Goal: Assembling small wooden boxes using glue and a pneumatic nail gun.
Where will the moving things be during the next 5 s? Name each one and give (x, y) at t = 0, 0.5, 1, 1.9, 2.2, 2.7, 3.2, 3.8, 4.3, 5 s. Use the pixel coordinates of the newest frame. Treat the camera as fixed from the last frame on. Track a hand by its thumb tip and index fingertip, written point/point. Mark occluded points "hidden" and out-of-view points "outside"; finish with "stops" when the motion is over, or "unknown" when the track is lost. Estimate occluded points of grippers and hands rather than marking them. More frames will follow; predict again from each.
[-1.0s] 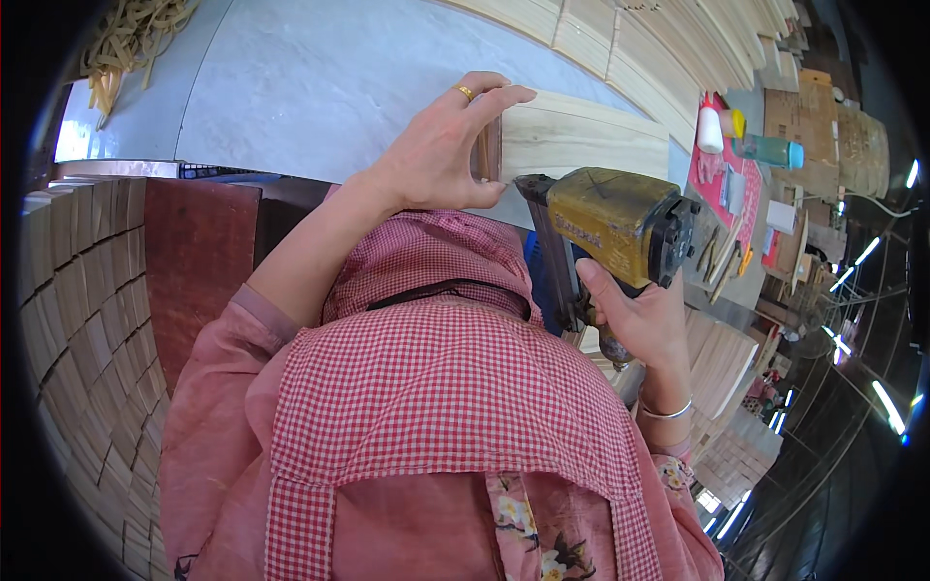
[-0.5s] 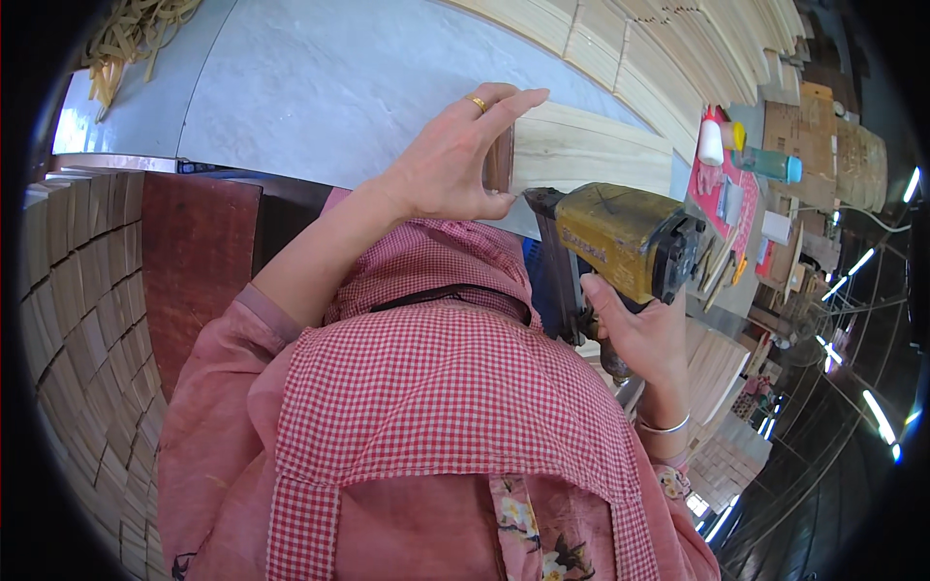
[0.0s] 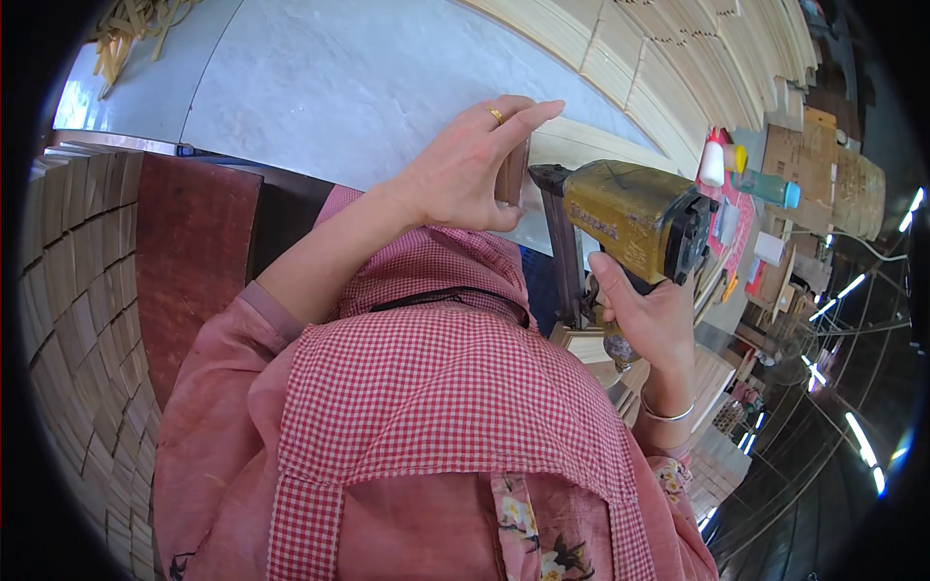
rectangular wooden box: (581, 160) (579, 150) (558, 170) (576, 168) (591, 171) (580, 174) (578, 173) (578, 176) (644, 162) (632, 112)
yellow pneumatic nail gun: (628, 232) (628, 223) (654, 182) (684, 168) (708, 198) (695, 193) (694, 198) (701, 202) (704, 237) (684, 266)
left hand: (511, 201)/(560, 110) (513, 198)/(551, 107) (526, 133)/(507, 119) (536, 143)/(510, 106) (572, 207)/(602, 138) (572, 209)/(599, 148) (574, 208)/(601, 148) (574, 206)/(602, 146) (606, 182)/(606, 127) (563, 95)/(592, 115)
right hand: (595, 259)/(608, 239) (603, 254)/(619, 230) (629, 209)/(640, 193) (660, 192)/(669, 178) (690, 215)/(695, 211) (679, 211)/(684, 205) (674, 212)/(676, 212) (688, 216)/(689, 215) (684, 265)/(705, 255) (615, 263)/(620, 229)

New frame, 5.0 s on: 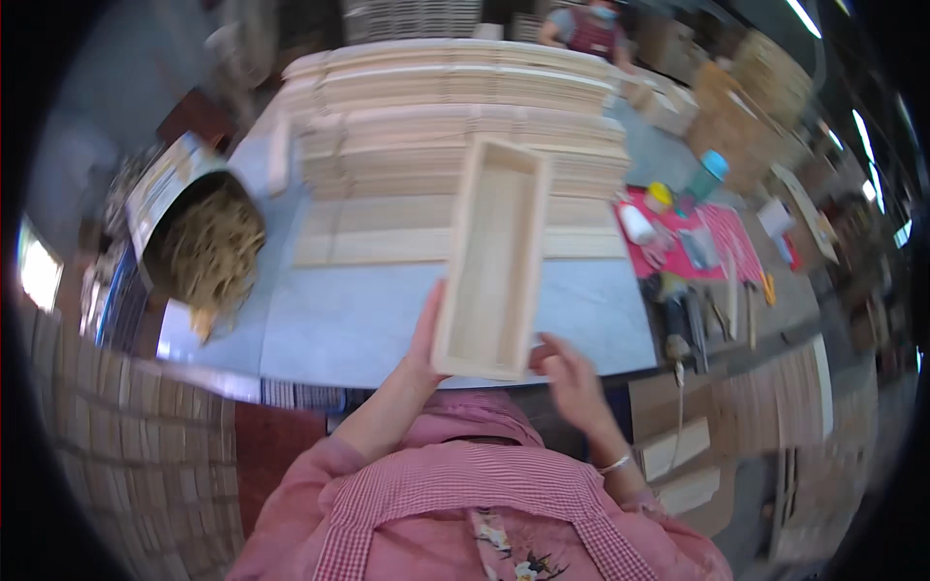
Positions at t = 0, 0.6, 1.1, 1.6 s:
rectangular wooden box: (494, 259) (442, 259) (363, 242) hidden
left hand: (439, 285)/(479, 281) (394, 303)/(417, 289) (401, 368)/(402, 347) unknown
right hand: (544, 358)/(542, 335) (474, 382)/(488, 343) (428, 362)/(432, 310) (352, 378)/(338, 346)

